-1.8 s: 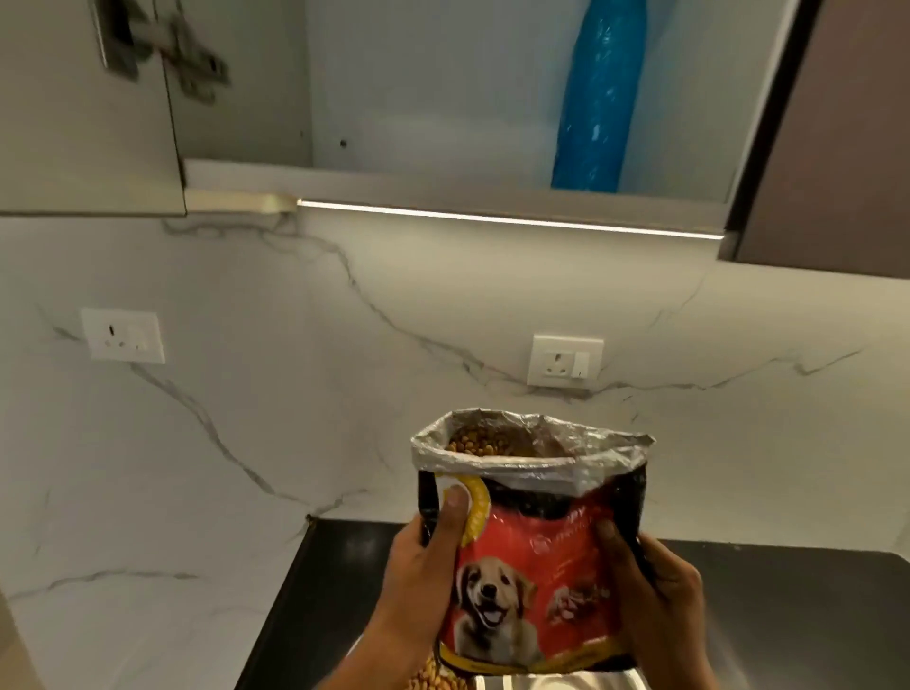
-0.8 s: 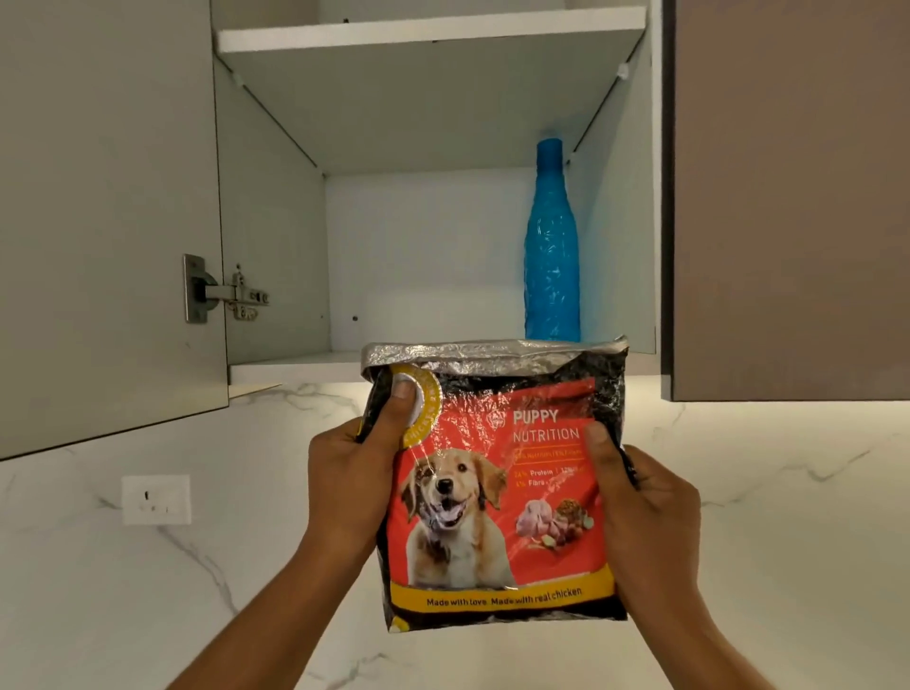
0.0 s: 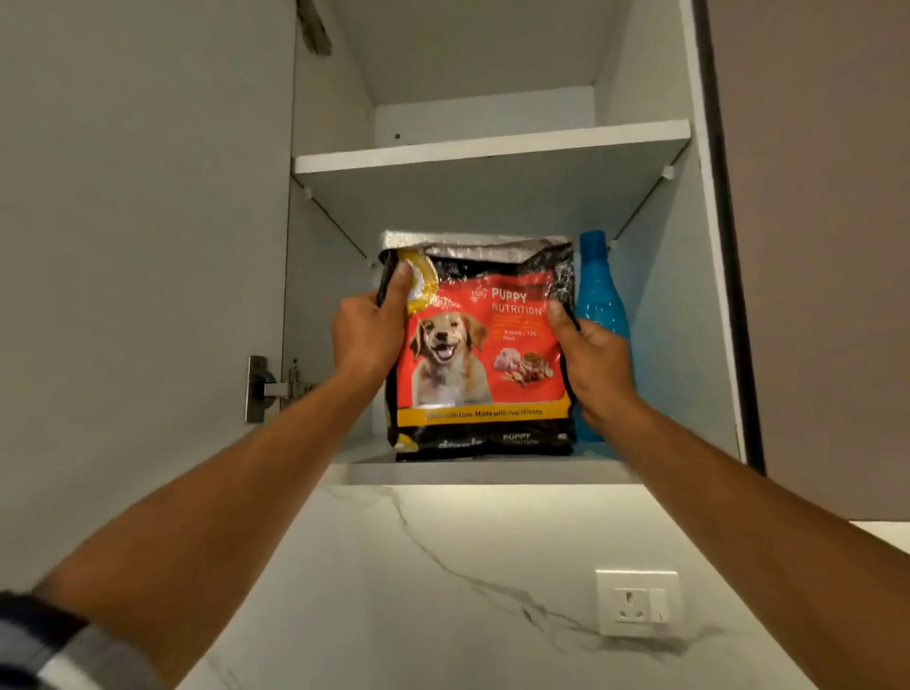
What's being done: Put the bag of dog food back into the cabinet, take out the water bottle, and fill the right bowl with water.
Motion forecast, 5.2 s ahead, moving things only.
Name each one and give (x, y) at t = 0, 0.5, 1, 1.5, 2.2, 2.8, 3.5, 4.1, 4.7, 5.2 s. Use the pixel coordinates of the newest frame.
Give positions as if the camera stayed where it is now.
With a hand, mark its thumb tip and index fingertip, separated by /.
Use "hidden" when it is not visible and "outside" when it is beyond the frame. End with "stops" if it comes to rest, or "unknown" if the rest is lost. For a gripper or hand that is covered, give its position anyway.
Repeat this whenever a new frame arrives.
red and black dog food bag: (479, 347) (479, 359) (454, 362) (449, 357) (452, 368) (432, 373) (431, 373) (447, 362) stops
blue plastic water bottle: (603, 313) (603, 313) (603, 313) (603, 313) (603, 313) (603, 313) (603, 313) (603, 333) (599, 339) (597, 331)
left hand: (403, 270)/(402, 327) (412, 296)/(417, 322) (386, 290)/(397, 312) (453, 337)/(442, 285) (436, 398)/(398, 337) (406, 409)/(390, 396) (434, 379)/(415, 385) (636, 272)/(567, 269) (629, 302)/(590, 303) (630, 291)/(584, 292)
right hand: (549, 308)/(538, 334) (540, 302)/(537, 316) (549, 305)/(543, 308) (459, 362)/(461, 307) (477, 419)/(485, 358) (452, 419)/(452, 376) (462, 397)/(472, 327) (558, 338)/(633, 306) (564, 357)/(631, 331) (562, 341)/(611, 331)

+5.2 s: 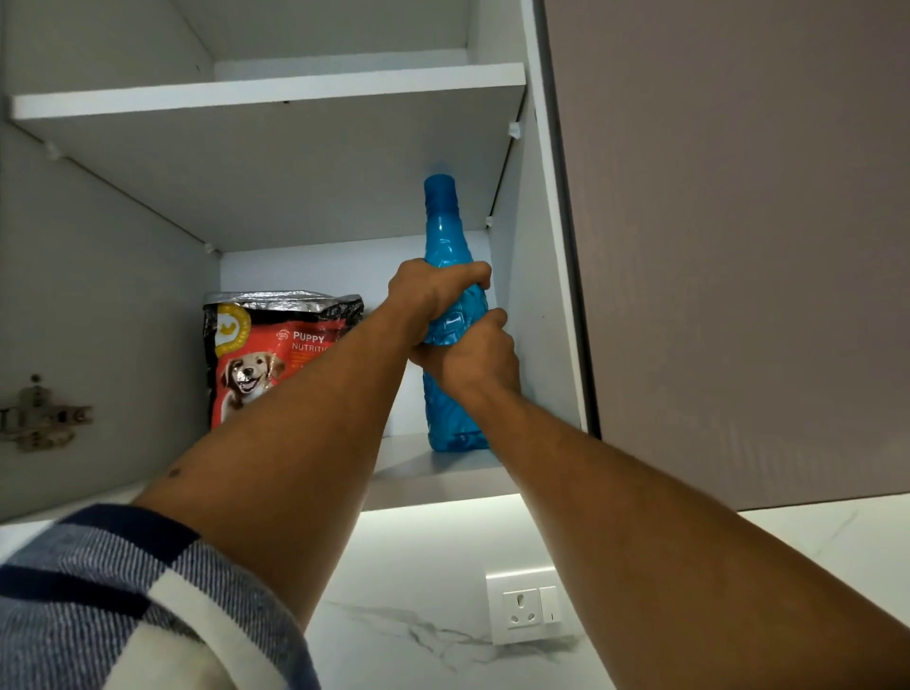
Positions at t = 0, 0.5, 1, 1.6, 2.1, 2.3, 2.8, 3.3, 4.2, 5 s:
blue plastic water bottle: (454, 316) (470, 279) (576, 397) outside outside outside outside outside outside outside
left hand: (488, 268)/(446, 273) (517, 215)/(456, 213) (663, 303)/(576, 283) outside outside outside outside outside outside outside
right hand: (415, 330)/(476, 315) (409, 318)/(485, 288) (494, 486)/(588, 420) outside outside outside unknown

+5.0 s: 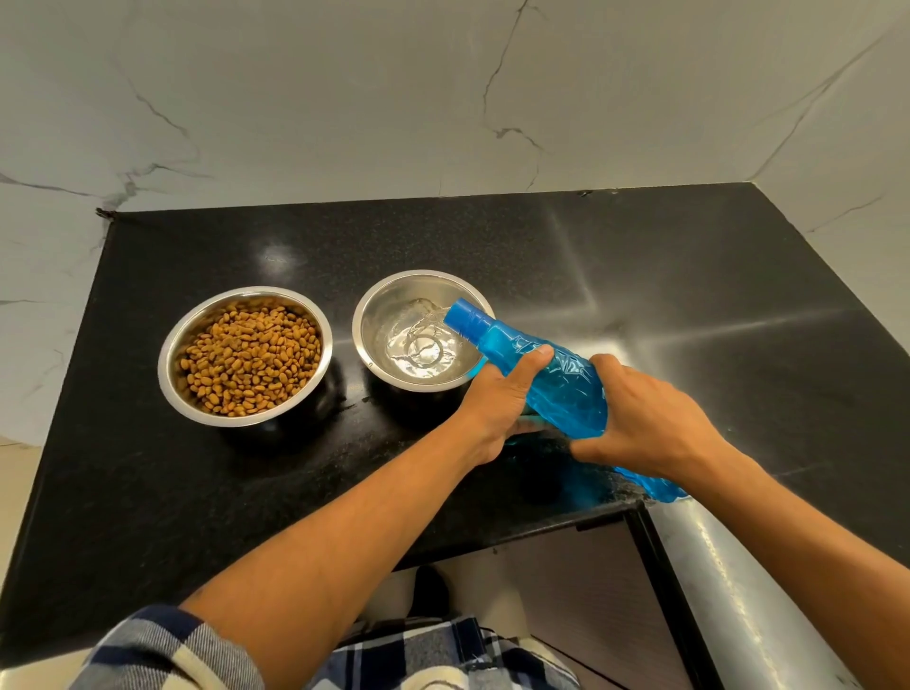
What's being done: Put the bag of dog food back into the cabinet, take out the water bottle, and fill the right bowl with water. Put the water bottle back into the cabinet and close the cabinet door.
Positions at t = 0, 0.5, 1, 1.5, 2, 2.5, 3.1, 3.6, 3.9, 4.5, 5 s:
blue plastic water bottle: (563, 398) (565, 396) (565, 397) (567, 394) (567, 394) (567, 393) (556, 384) (537, 350) (506, 253) hidden hidden
left hand: (553, 348)/(552, 351) (552, 348)/(551, 348) (550, 345)/(548, 347) (550, 343)/(551, 347) (550, 343)/(550, 346) (550, 341)/(551, 345) (553, 336)/(554, 344) (557, 291)/(534, 287) (560, 187)/(520, 158) unknown
right hand: (570, 443)/(590, 384) (570, 441)/(588, 382) (571, 440)/(589, 382) (572, 438)/(590, 379) (572, 437)/(590, 378) (573, 435)/(592, 377) (558, 436)/(579, 375) (510, 402)/(548, 341) (447, 317)/(524, 237) unknown

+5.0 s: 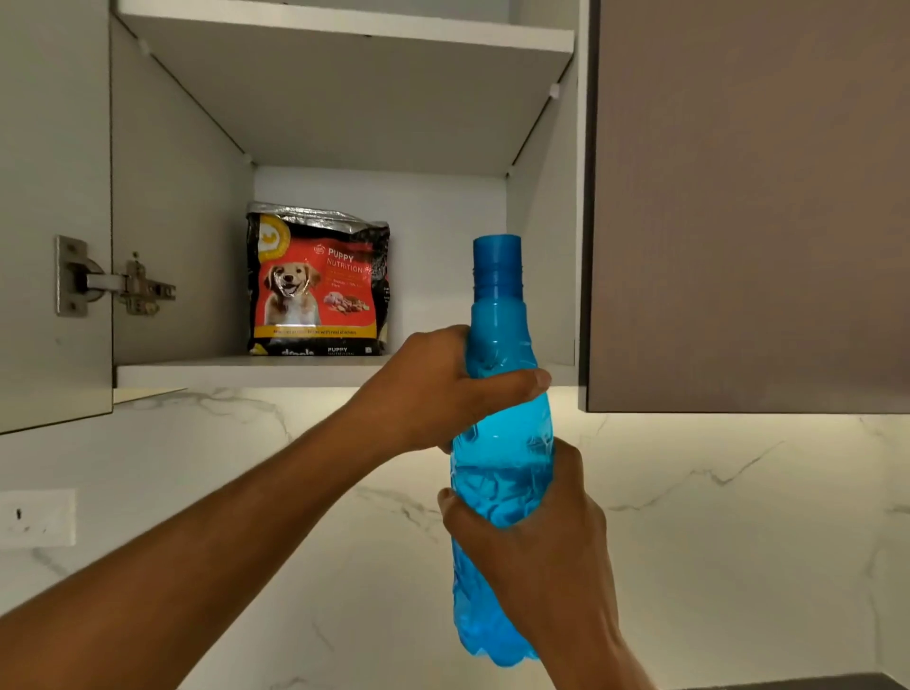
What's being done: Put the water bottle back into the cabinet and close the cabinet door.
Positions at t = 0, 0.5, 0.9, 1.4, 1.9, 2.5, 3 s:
blue plastic water bottle: (500, 452) (494, 337) (483, 200) (478, 230) (479, 245) (476, 262) (481, 270)
left hand: (539, 365)/(514, 348) (536, 249)/(502, 257) (527, 104)/(489, 123) (511, 154)/(478, 172) (511, 182)/(477, 196) (499, 220)/(468, 222) (499, 234)/(469, 235)
right hand: (443, 476)/(517, 438) (442, 375)/(509, 341) (433, 233)/(499, 211) (437, 248)/(494, 232) (437, 260)/(486, 261) (443, 276)/(481, 282) (448, 285)/(478, 292)

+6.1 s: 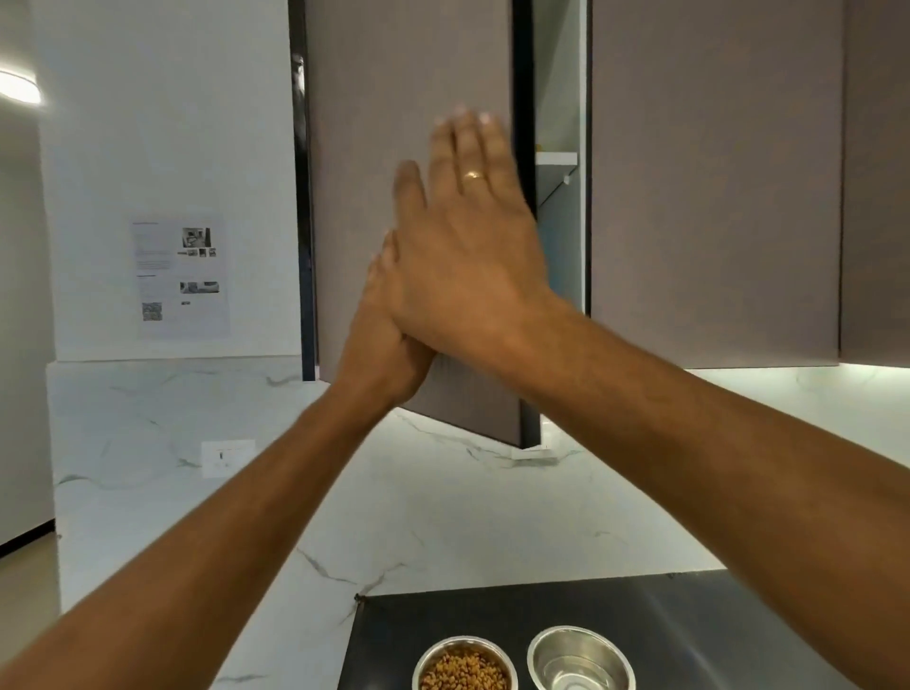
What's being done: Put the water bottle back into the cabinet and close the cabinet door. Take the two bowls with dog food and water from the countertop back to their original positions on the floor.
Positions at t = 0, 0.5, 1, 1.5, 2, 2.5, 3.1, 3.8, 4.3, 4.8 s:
brown cabinet door with pale inner face: (419, 199) (465, 212) (465, 252) (471, 293) (471, 293) (471, 293) hidden hidden hidden hidden
steel bowl of kibble: (465, 669) (465, 669) (465, 669) (465, 669) (465, 669) (465, 669) (465, 669) (467, 672) (467, 679) outside
steel water bowl: (580, 664) (580, 664) (580, 664) (580, 664) (580, 664) (580, 664) (580, 664) (574, 653) (573, 651) (528, 642)
left hand: (455, 283)/(414, 277) (491, 311)/(471, 261) (488, 307)/(471, 264) (485, 324)/(469, 285) (469, 344)/(459, 310) (436, 539)/(408, 499) outside outside outside outside
right hand: (384, 248)/(401, 145) (534, 309)/(556, 246) (540, 312)/(558, 264) (535, 321)/(555, 279) (540, 342)/(558, 304) (599, 548)/(610, 518) (617, 689)/outside outside/(600, 683) outside/(603, 678) outside/(560, 663)

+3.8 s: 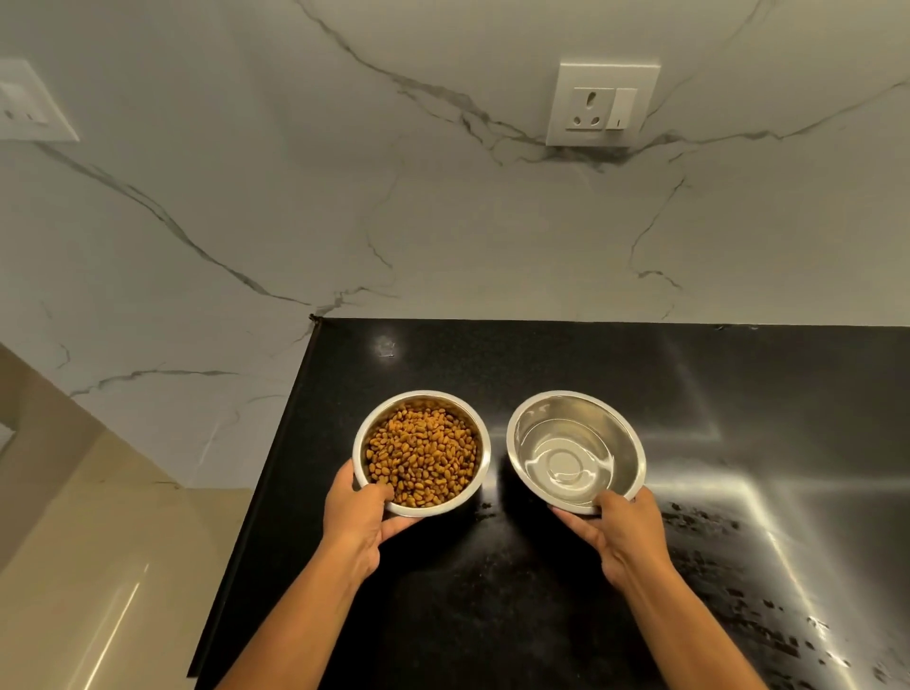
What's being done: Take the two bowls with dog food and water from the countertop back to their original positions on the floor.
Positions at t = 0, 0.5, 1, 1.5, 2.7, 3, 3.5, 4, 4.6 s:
steel bowl of kibble: (421, 452) (420, 462) (340, 477) (144, 460) (151, 446) (209, 473) (249, 511) (273, 521) (273, 524)
steel water bowl: (576, 452) (576, 452) (510, 443) (283, 452) (221, 442) (260, 471) (303, 506) (323, 519) (325, 520)
left hand: (392, 493)/(381, 453) (390, 506)/(373, 464) (315, 527)/(303, 482) (122, 509)/(122, 461) (137, 482)/(130, 460) (195, 503)/(190, 488) (236, 538)/(230, 525) (258, 546)/(253, 533) (256, 546)/(254, 535)
right hand: (587, 504)/(598, 466) (587, 500)/(604, 463) (528, 491)/(552, 448) (321, 496)/(360, 456) (235, 488)/(265, 472) (270, 511)/(293, 496) (307, 541)/(329, 530) (328, 552)/(349, 541) (333, 550)/(348, 543)

